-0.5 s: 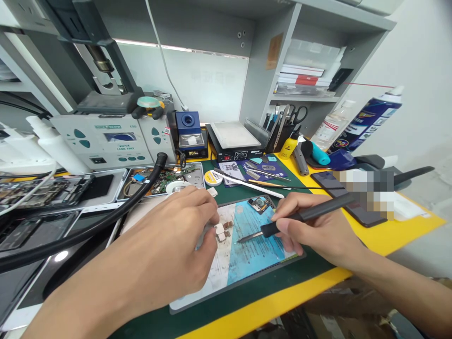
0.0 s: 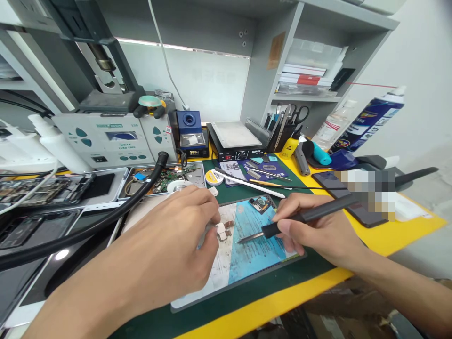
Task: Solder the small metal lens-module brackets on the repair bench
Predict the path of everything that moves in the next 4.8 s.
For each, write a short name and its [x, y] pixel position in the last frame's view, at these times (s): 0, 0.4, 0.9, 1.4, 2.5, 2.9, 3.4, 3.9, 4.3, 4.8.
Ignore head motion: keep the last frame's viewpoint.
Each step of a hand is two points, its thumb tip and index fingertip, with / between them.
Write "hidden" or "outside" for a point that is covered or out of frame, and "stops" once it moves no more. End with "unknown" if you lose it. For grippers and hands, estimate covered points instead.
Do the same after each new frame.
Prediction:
black soldering iron: [302, 217] [301, 213] [300, 215] [299, 214] [299, 213] stops
right hand: [271, 222]/[278, 229] [272, 215]/[280, 224] [270, 219]/[278, 227] [268, 216]/[276, 226] [269, 217]/[273, 224] stops

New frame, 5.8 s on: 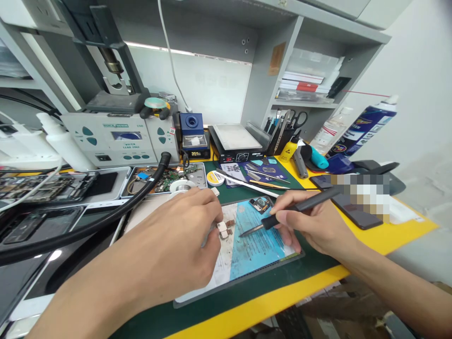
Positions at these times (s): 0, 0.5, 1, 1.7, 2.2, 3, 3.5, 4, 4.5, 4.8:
black soldering iron: [296, 208] [298, 209] [298, 208] [299, 209] [301, 211] [305, 217] [304, 217] [308, 219] [311, 224] [312, 223]
right hand: [270, 214]/[272, 220] [272, 215]/[275, 221] [273, 215]/[276, 220] [273, 216]/[277, 221] [274, 217]/[278, 223] [274, 218]/[281, 228] [273, 220]/[279, 228] [278, 222]/[286, 232] stops

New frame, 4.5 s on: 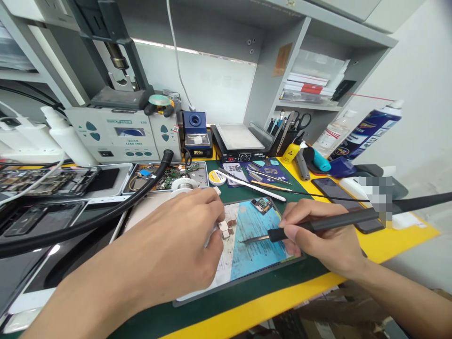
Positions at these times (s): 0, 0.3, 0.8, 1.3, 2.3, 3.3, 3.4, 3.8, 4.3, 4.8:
black soldering iron: [314, 226] [315, 225] [314, 220] [311, 223] [307, 218] [304, 203] [304, 198] [290, 186] [288, 191] [287, 191]
right hand: [280, 226]/[287, 236] [281, 225]/[288, 237] [281, 221]/[288, 232] [277, 222]/[284, 231] [274, 220]/[279, 229] [276, 210]/[281, 213] [280, 208]/[282, 207] [269, 191]/[274, 204] [263, 201]/[271, 209] [263, 203]/[272, 212]

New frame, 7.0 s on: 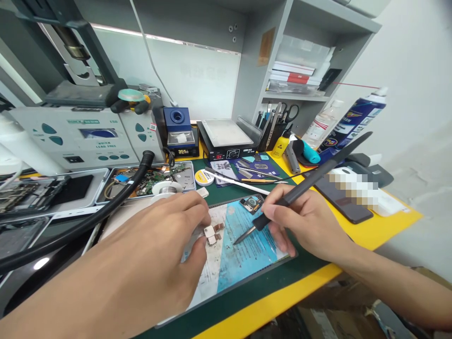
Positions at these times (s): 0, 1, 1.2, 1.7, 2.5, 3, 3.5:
black soldering iron: [290, 197] [301, 220] [306, 218] [303, 218] [301, 215] stops
left hand: [204, 232]/[211, 223] [203, 233]/[212, 223] [205, 232]/[214, 222] [206, 232]/[217, 226] [207, 232]/[216, 228] [207, 235]/[213, 232] [206, 234]/[214, 232]
right hand: [257, 213]/[270, 217] [274, 237]/[268, 234] [274, 236]/[270, 235] [277, 237]/[269, 231] stops

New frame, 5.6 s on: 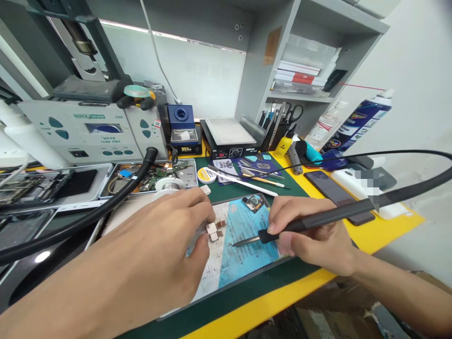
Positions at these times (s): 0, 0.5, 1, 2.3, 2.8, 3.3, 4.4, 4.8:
black soldering iron: [309, 222] [316, 227] [318, 235] [319, 244] [318, 252] [297, 192] [256, 183] [255, 184]
right hand: [281, 236]/[273, 240] [283, 239]/[274, 249] [282, 244]/[273, 252] [283, 251]/[270, 257] [283, 255]/[268, 260] [268, 204]/[270, 201] [236, 208]/[251, 212] [234, 211]/[251, 212]

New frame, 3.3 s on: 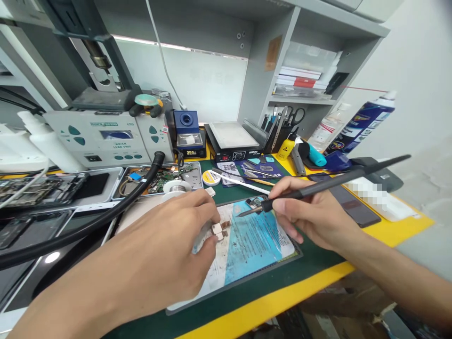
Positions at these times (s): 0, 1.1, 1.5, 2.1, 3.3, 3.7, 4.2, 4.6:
black soldering iron: [298, 194] [259, 185] [257, 186] [258, 186] [259, 186] [260, 185] [264, 185] [266, 187]
left hand: [215, 234]/[222, 232] [216, 228]/[215, 227] [217, 227]/[212, 229] [215, 229]/[215, 225] stops
right hand: [270, 205]/[272, 202] [240, 209]/[254, 213] [238, 212]/[254, 212] [239, 212]/[253, 212] [239, 206]/[253, 208] [240, 207]/[254, 208] [243, 208]/[257, 209] [242, 209]/[258, 210]

